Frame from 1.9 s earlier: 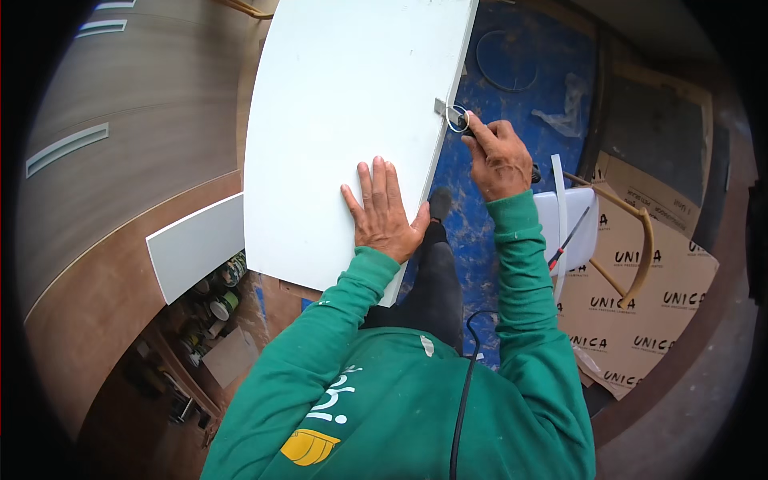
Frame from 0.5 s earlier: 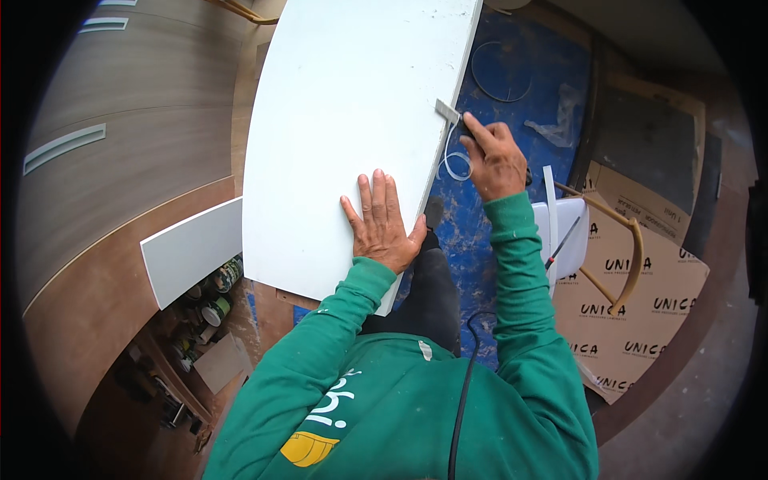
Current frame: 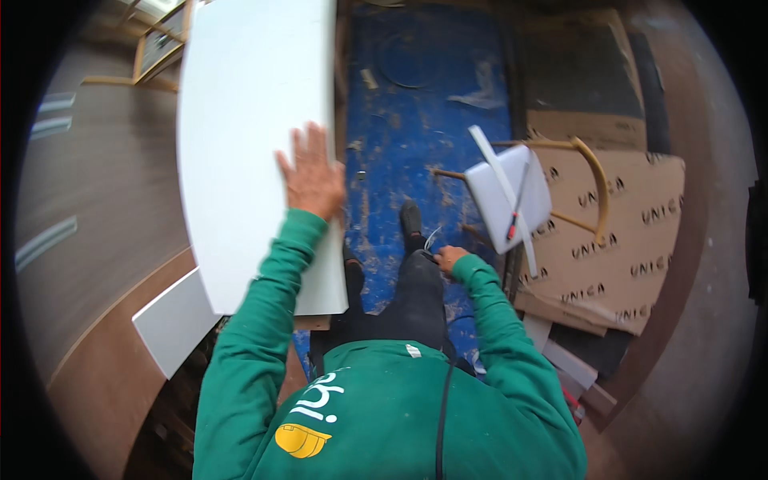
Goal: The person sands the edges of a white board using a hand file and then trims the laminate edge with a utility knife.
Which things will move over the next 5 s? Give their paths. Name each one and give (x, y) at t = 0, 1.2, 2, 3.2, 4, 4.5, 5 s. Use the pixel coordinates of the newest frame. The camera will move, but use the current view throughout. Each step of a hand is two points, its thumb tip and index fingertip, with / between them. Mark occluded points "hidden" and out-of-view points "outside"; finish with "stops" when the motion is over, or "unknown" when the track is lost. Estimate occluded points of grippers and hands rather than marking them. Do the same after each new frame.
large white laminated board: (262, 156) (257, 201) (270, 214) (269, 195) (262, 206) (267, 211) (271, 175)
black-handled utility knife: (434, 257) (528, 198) (527, 209) stops
metal hand file with red handle: (518, 204) (518, 204) (484, 212) (364, 252) (362, 268) (332, 214) (348, 106)
thin white edge-band trimming: (432, 236) (428, 253) stops
left hand: (337, 166)/(319, 127) (353, 299)/(328, 293) (263, 284)/(241, 283) (251, 238)/(218, 250) (239, 264)/(214, 269) (236, 266)/(211, 266) (290, 233)/(255, 230)
right hand: (434, 261)/(436, 259) (508, 213)/(512, 213) (485, 226)/(481, 214) (394, 266)/(401, 260) (392, 283)/(404, 278) (361, 232)/(376, 231) (376, 139)/(379, 138)

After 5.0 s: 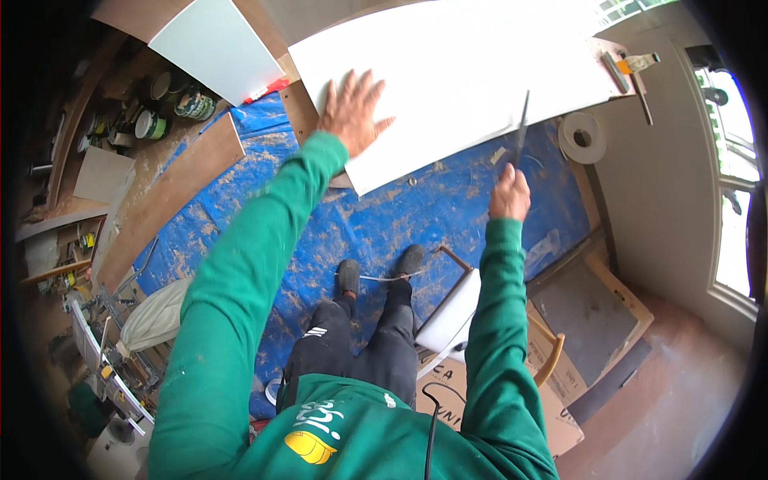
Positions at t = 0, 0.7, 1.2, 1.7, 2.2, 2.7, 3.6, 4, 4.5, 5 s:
large white laminated board: (450, 84) (447, 71) (448, 73) (450, 75) (445, 76) (448, 74) (444, 71) (444, 69) (447, 68) (450, 68)
metal hand file with red handle: (521, 138) (413, 202) (458, 166) (472, 123) (438, 179) (467, 118) (428, 172) (421, 164) (445, 128) (447, 169)
left hand: (389, 117)/(381, 80) (358, 101)/(329, 75) unknown
right hand: (511, 169)/(506, 173) (427, 233)/(435, 238) (463, 185)/(469, 197) (480, 156)/(487, 169) (451, 212)/(458, 220) (476, 151)/(482, 162) (435, 204)/(443, 213) (434, 194)/(443, 205) (449, 164)/(456, 175) (448, 197)/(453, 204)

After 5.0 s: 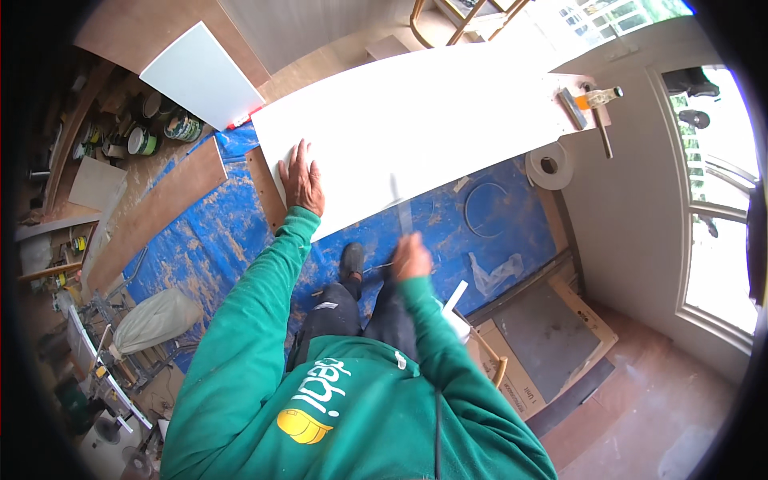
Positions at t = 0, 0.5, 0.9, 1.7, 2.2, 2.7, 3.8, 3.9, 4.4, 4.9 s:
large white laminated board: (406, 126) (423, 120) (426, 119) (411, 123) hidden hidden (416, 121) stops
metal hand file with red handle: (403, 214) (537, 221) (453, 228) (453, 171) (421, 211) (459, 170) (470, 155) (472, 156) (441, 188) (451, 164)
left hand: (314, 163)/(302, 141) (404, 214)/(393, 178) (437, 165)/(430, 142) (391, 147)/(382, 121) unknown
right hand: (400, 239)/(406, 245) (521, 241)/(507, 246) (446, 258)/(444, 262) (449, 203)/(454, 210) (428, 233)/(436, 239) (452, 201)/(458, 210) (450, 205)/(455, 215) (452, 205)/(456, 215) (447, 213)/(453, 222) (451, 201)/(457, 211)

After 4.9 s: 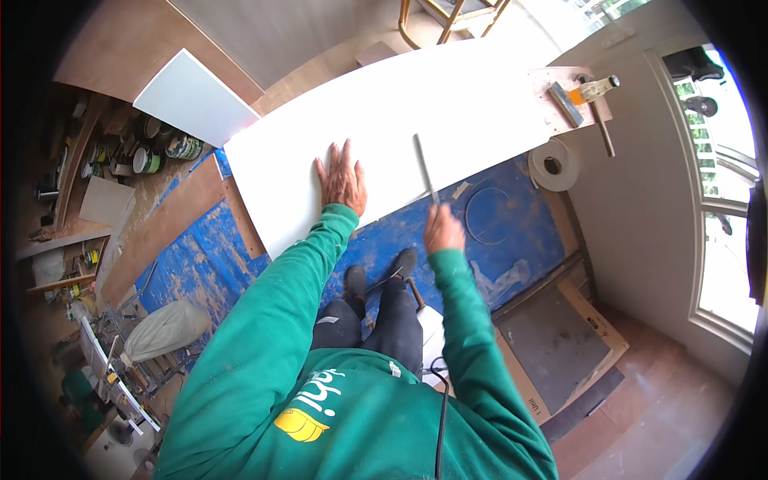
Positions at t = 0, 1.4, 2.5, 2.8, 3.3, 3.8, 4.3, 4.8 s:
large white laminated board: (386, 130) (389, 131) (395, 132) (394, 131) (398, 133) (397, 132) (412, 124) (429, 122)
metal hand file with red handle: (427, 175) (385, 208) (454, 156) (451, 185) (467, 162) (411, 209) (541, 207) (508, 206)
left hand: (357, 163)/(345, 140) (332, 243)/(303, 201) (385, 157)/(361, 130) (391, 156)/(366, 128) (388, 153)/(366, 127) (377, 154)/(362, 130) (446, 194)/(428, 154) (469, 152)/(465, 122)
right hand: (429, 214)/(437, 223) (409, 237)/(416, 242) (453, 197)/(457, 204) (454, 202)/(459, 209) (456, 200)/(462, 209) (427, 233)/(437, 238) (533, 231)/(519, 236) (505, 229)/(502, 236)

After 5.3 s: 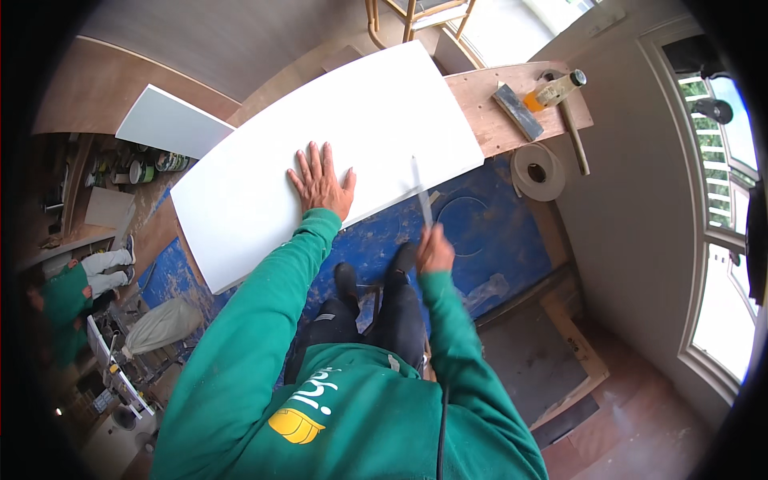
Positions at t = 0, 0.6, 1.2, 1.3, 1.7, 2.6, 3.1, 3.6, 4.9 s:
large white laminated board: (330, 154) (340, 151) (331, 155) (329, 155) (331, 156) (333, 157) (330, 158) (303, 172) (307, 165)
metal hand file with red handle: (424, 198) (460, 175) (454, 187) (449, 196) (463, 171) (472, 156) (462, 194) (473, 178) (494, 159)
right hand: (422, 232)/(429, 238) (460, 201)/(465, 210) (456, 219)/(463, 229) (458, 217)/(464, 227) (471, 196)/(477, 208) (471, 193)/(477, 206) (467, 217)/(473, 226) (481, 205)/(487, 206) (497, 159)/(501, 162)

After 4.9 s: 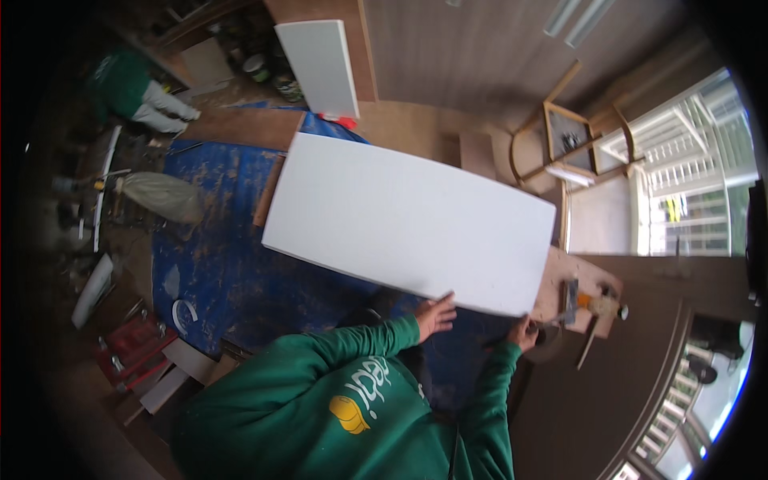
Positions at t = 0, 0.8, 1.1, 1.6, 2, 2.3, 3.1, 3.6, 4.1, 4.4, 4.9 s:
large white laminated board: (414, 222) (439, 244) (443, 243) hidden hidden hidden hidden (446, 242) stops
metal hand file with red handle: (528, 317) (518, 333) (491, 342) (486, 346) (495, 337) (490, 340) (496, 338) (490, 341) (505, 350) (498, 344) (496, 349)
left hand: (453, 299)/(453, 303) (417, 309)/(410, 307) (494, 266)/(491, 237) unknown
right hand: (531, 318)/(531, 321) (499, 348)/(489, 347) (477, 362)/(461, 362) (474, 365)/(461, 369) (480, 354)/(468, 357) (476, 357)/(464, 360) (474, 346)/(465, 348) (470, 350)/(459, 348) (483, 363)/(469, 365) (483, 360)/(469, 364) (481, 368)/(469, 373)

